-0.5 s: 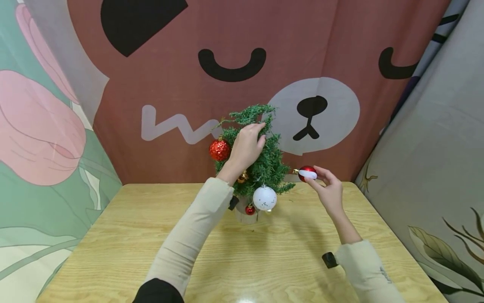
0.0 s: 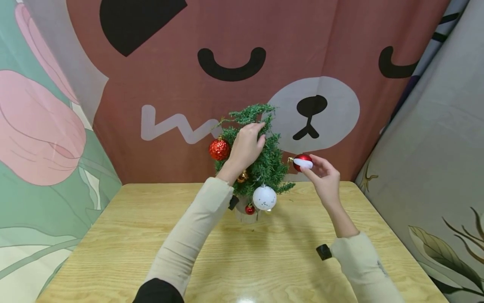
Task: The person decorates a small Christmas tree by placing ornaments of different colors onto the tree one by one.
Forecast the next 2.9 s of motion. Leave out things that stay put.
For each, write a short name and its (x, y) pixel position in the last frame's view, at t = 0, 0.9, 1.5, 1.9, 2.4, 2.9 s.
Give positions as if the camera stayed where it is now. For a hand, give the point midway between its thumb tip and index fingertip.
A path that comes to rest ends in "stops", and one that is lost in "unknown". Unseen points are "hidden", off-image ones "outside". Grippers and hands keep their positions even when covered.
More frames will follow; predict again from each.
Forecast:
red and white ball ornament: (302, 163) (294, 148) (289, 140) (286, 136) stops
right hand: (308, 161) (300, 147) (295, 138) (292, 135) stops

